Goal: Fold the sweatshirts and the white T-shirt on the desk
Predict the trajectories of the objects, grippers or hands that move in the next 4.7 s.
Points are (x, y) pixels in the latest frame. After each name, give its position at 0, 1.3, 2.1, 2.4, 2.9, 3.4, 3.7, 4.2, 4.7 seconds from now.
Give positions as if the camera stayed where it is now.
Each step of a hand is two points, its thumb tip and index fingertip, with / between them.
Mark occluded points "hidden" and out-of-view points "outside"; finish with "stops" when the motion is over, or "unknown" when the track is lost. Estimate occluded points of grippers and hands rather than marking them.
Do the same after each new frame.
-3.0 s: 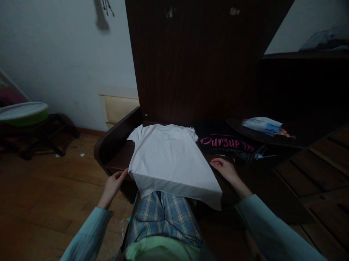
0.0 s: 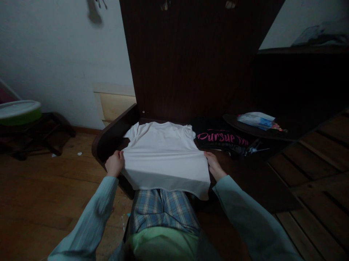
left hand: (122, 153)/(120, 156) (139, 159)/(141, 153) (158, 134)/(155, 131) (158, 131)/(155, 127) (153, 128)/(154, 127) (137, 130)/(134, 127) (135, 122)/(133, 123) (128, 117)/(125, 117) (136, 127)/(132, 124)
right hand: (203, 149)/(203, 155) (190, 163)/(190, 154) (166, 136)/(169, 131) (166, 131)/(170, 129) (162, 134)/(162, 130) (164, 136)/(164, 132) stops

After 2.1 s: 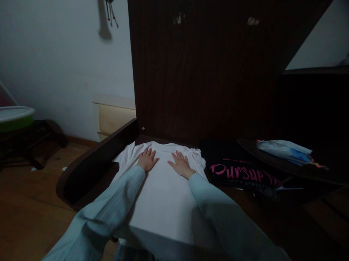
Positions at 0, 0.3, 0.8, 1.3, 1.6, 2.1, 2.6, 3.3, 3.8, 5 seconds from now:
white T-shirt: (165, 192) (165, 187) (164, 184) (162, 187) (163, 184) (161, 186) (160, 186) (162, 186) (163, 187) (166, 188)
left hand: (158, 158)/(155, 152) (159, 154)/(156, 148) (153, 149)/(155, 148) (133, 150)/(130, 146) (131, 142)/(129, 142) (123, 136)/(119, 135) (131, 148)/(128, 143) (141, 149)/(142, 148) (133, 149)/(136, 147) (138, 148)/(137, 146)
right hand: (168, 161)/(172, 154) (169, 154)/(174, 151) (163, 159)/(163, 152) (166, 161)/(165, 154) (166, 161)/(165, 155) (166, 161)/(165, 154) (166, 160)/(165, 154) (182, 147)/(179, 146) (191, 154)/(188, 153) (198, 151)/(196, 150)

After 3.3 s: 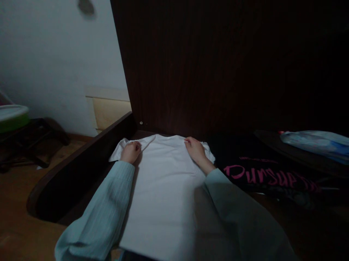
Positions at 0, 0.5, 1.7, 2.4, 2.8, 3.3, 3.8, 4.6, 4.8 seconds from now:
left hand: (139, 148)/(140, 146) (130, 148)/(134, 145) (136, 146)/(135, 144) (144, 147)/(142, 142) (151, 143)/(142, 142) (157, 146)/(154, 141) (158, 151)/(153, 143) (162, 145)/(154, 139) (162, 145)/(158, 139)
right hand: (186, 144)/(183, 142) (197, 151)/(194, 149) (206, 147)/(203, 146) (189, 147)/(192, 142) (187, 147)/(192, 142) (178, 150)/(180, 140) (178, 156)/(182, 144) (172, 146)/(179, 138) (172, 147)/(178, 140)

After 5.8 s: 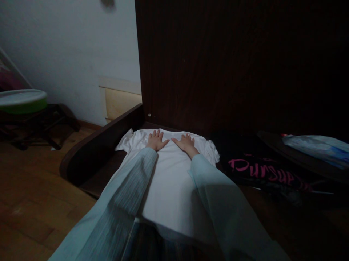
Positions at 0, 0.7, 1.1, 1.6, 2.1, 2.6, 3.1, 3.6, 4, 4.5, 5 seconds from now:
left hand: (169, 140)/(162, 133) (163, 138)/(162, 131) (165, 140)/(165, 131) (141, 133)/(141, 125) (138, 145)/(137, 142) (136, 137)/(139, 136) (150, 143)/(149, 137) (149, 144)/(149, 137) (148, 145)/(147, 138) (148, 145)/(147, 137) (143, 136)/(147, 136)
right hand: (172, 138)/(183, 136) (168, 144)/(166, 138) (170, 141)/(170, 141) (159, 145)/(160, 139) (163, 149)/(162, 142) (161, 145)/(163, 139) (171, 135)/(171, 131) (188, 151)/(195, 146) (194, 149)/(198, 144) (196, 176)/(197, 164) (201, 176)/(199, 163)

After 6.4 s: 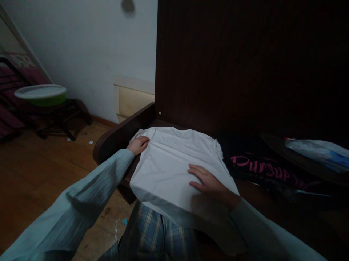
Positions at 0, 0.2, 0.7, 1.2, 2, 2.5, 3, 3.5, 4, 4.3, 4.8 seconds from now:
white T-shirt: (179, 175) (179, 174) (180, 175) (180, 175) (182, 178) (183, 180) (182, 176) (182, 179) (184, 178) (184, 179) (186, 181)
left hand: (147, 143)/(151, 141) (146, 143)/(151, 141) (146, 143)/(150, 140) (145, 143)/(150, 140) (131, 150)/(132, 148) (128, 188)/(130, 187) (128, 189)/(128, 188) (129, 190)/(123, 193) (134, 183)/(132, 187) (132, 183)/(130, 186) (133, 176)/(133, 175)
right hand: (191, 182)/(188, 172) (164, 199)/(165, 192) (160, 202)/(164, 198) (164, 203)/(169, 199) (251, 211)/(252, 214) (244, 221)/(245, 220) (252, 219)/(253, 224) (257, 223)/(254, 219) (253, 222)/(249, 214) (259, 225)/(250, 214) (249, 213)/(244, 207)

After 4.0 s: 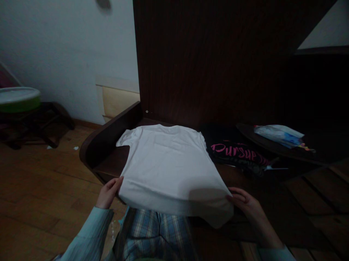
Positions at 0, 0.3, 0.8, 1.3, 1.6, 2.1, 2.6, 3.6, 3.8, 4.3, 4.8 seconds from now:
white T-shirt: (172, 169) (171, 169) (173, 171) (171, 172) (169, 173) (168, 170) (165, 169) (165, 173) (166, 170) (168, 171) (164, 169)
left hand: (125, 179)/(123, 184) (123, 178)/(122, 183) (123, 172)/(123, 172) (164, 146)/(159, 138) (165, 151)/(159, 142) (164, 151)/(159, 141) (123, 146)/(126, 141) (129, 137)/(130, 133) (139, 137)/(137, 129) (151, 155)/(154, 152) (148, 131)/(148, 128)
right hand: (228, 195)/(227, 191) (232, 197)/(227, 191) (226, 190)/(223, 187) (174, 156)/(175, 146) (175, 159)/(176, 150) (165, 145)/(166, 136) (166, 142)/(167, 135) (167, 141)/(167, 138) (167, 141)/(167, 138) (168, 141)/(167, 138) (164, 140)/(162, 140)

